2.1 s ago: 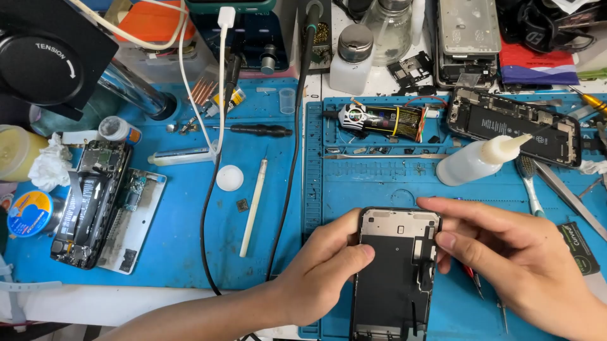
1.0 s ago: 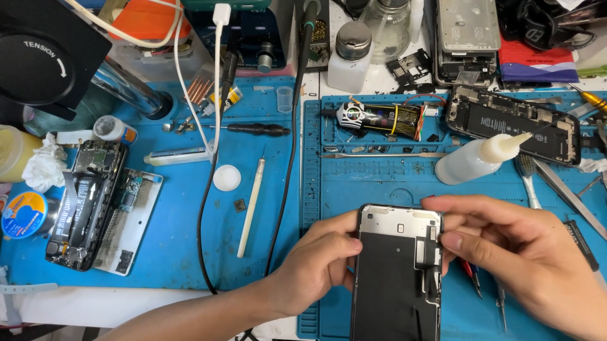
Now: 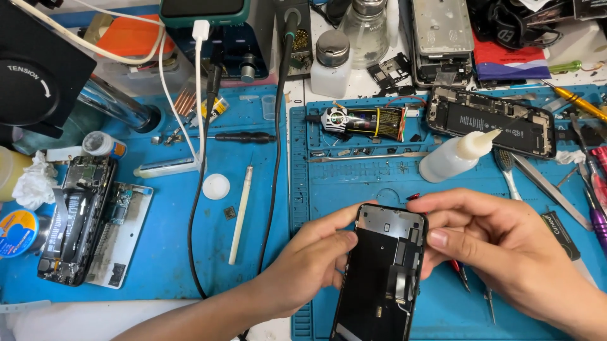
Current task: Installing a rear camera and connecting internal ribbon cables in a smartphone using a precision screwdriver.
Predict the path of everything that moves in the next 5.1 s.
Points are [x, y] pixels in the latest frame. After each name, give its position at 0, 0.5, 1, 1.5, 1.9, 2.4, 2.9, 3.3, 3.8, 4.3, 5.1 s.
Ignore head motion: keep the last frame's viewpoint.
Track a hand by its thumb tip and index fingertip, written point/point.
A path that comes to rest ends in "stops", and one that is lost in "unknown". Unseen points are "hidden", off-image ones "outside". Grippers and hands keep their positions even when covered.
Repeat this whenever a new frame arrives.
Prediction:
black smartphone display assembly: [381, 278] [385, 275] [399, 269] [402, 271] [403, 274] [404, 275] [411, 241] [416, 226] [420, 201] [411, 190] [410, 198]
left hand: [358, 232]/[381, 202] [355, 231]/[370, 200] [362, 237]/[374, 185] [366, 243]/[380, 189] [369, 246]/[386, 193] [367, 245]/[386, 194] [361, 241]/[381, 198] [359, 238]/[381, 200] [350, 229]/[368, 190] [349, 241]/[360, 188] [328, 214]/[358, 183]
right hand: [435, 236]/[411, 207] [439, 228]/[412, 203] [448, 216]/[427, 193] [449, 219]/[433, 201] [450, 219]/[441, 210] [449, 220]/[442, 215] [476, 190]/[466, 177] [486, 180]/[478, 168] [501, 177]/[497, 160] [496, 190]/[496, 173] [497, 209]/[503, 180]

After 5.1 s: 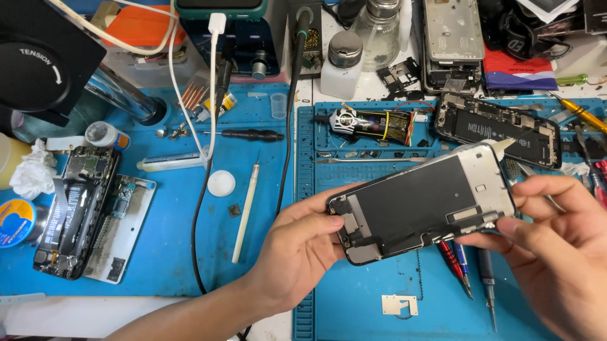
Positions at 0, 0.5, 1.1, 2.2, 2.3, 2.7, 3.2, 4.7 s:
black smartphone display assembly: [420, 204] [449, 271] [470, 283] [467, 280] [467, 281] [464, 284] [448, 293] [432, 307]
left hand: [339, 217]/[369, 186] [378, 255]/[408, 224] [390, 277]/[404, 241] [396, 277]/[404, 231] [397, 281]/[405, 234] [396, 291]/[408, 235] [384, 293]/[398, 243] [379, 274]/[375, 261]
right hand: [506, 219]/[513, 190] outside/[505, 233] [453, 306]/[471, 227] [455, 303]/[466, 230] [455, 305]/[465, 232] [457, 310]/[460, 236] [451, 324]/[439, 245] outside/[422, 262]

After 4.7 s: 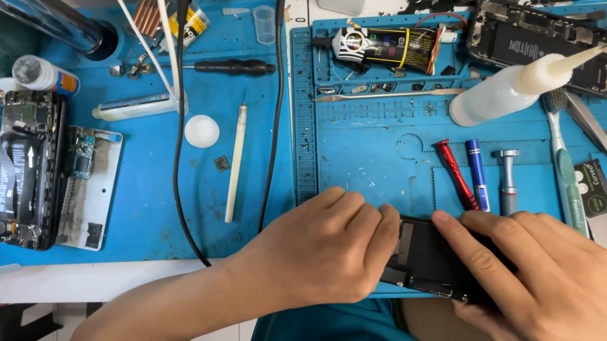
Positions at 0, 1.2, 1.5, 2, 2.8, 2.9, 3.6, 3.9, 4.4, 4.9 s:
black smartphone display assembly: [450, 261] [446, 266] [445, 267] [446, 268] [463, 261] [468, 261] [465, 257] [467, 255] [467, 258] [453, 290]
left hand: [390, 227]/[385, 213] [388, 229]/[384, 212] [389, 237]/[385, 213] [385, 239]/[384, 213] [388, 263]/[422, 197] [389, 265]/[430, 197] [392, 255]/[413, 210] [396, 249]/[418, 199] [398, 249]/[409, 185] [407, 277]/[438, 221]
right hand: [449, 298]/[439, 212] [450, 302]/[438, 214] [448, 303]/[434, 213] [447, 302]/[433, 215] [469, 280]/[462, 201] [477, 273]/[469, 198] [461, 282]/[465, 196] [464, 280]/[470, 193] [459, 288]/[465, 193] [462, 271]/[412, 235]

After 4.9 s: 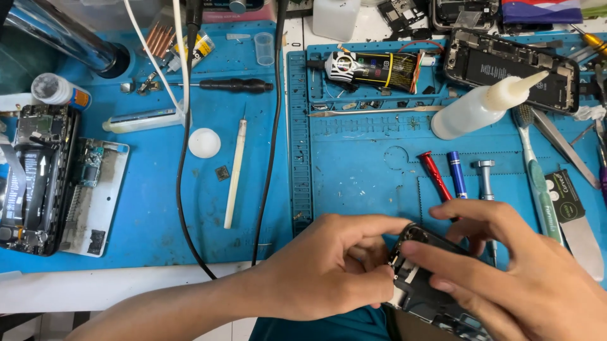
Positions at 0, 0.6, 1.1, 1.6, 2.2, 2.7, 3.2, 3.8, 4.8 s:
black smartphone display assembly: [439, 292] [442, 288] [439, 282] [442, 281] [431, 282] [421, 291] [417, 298] stops
left hand: [395, 277]/[424, 228] [396, 280]/[425, 233] [395, 277]/[429, 235] [396, 274]/[427, 238] [395, 252]/[431, 239] [400, 257]/[426, 247] [398, 257]/[421, 244] [403, 269]/[430, 248] [407, 279]/[427, 249]
right hand: [448, 275]/[401, 242] [429, 287]/[410, 259] [424, 293]/[434, 277] [426, 293]/[414, 252] [422, 296]/[421, 251] [432, 311]/[433, 258] [444, 296]/[421, 259] [427, 309]/[408, 270] [444, 310]/[419, 289]

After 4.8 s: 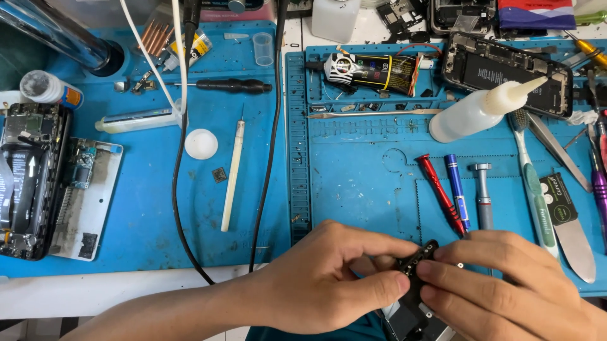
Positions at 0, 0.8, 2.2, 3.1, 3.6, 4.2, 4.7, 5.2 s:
left hand: [407, 282]/[424, 250] [405, 291]/[430, 254] [408, 293]/[435, 257] [408, 292]/[436, 254] [406, 290]/[431, 254] [409, 295]/[438, 259] [400, 273]/[418, 275] [400, 275]/[422, 267]
right hand: [443, 313]/[418, 291] [435, 314]/[431, 281] [447, 324]/[433, 296] [431, 327]/[432, 298] [447, 317]/[484, 310] [435, 292]/[415, 271] [419, 337]/[385, 245] [426, 281]/[402, 235]

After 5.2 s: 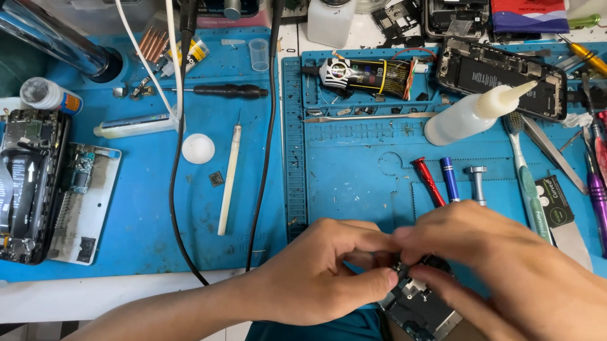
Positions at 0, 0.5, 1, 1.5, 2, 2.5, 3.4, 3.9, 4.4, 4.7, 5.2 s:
black smartphone display assembly: [421, 303] [418, 293] [405, 282] [409, 269] [404, 275] [401, 275] [420, 296] [434, 298] [436, 287] [438, 299] [449, 257]
left hand: [397, 275]/[419, 267] [388, 246]/[415, 233] [379, 226]/[404, 217] [388, 231]/[402, 216] [396, 236]/[403, 226] [395, 233]/[403, 228] [290, 4]/outside outside unknown
right hand: [424, 280]/[399, 235] [421, 271]/[405, 232] [425, 262]/[418, 244] [426, 243]/[441, 208] [419, 248]/[426, 213] [427, 243]/[421, 211] [435, 244]/[426, 238] [455, 249]/[444, 238] [463, 229]/[448, 219] [459, 220]/[446, 206] [533, 212]/[497, 183]

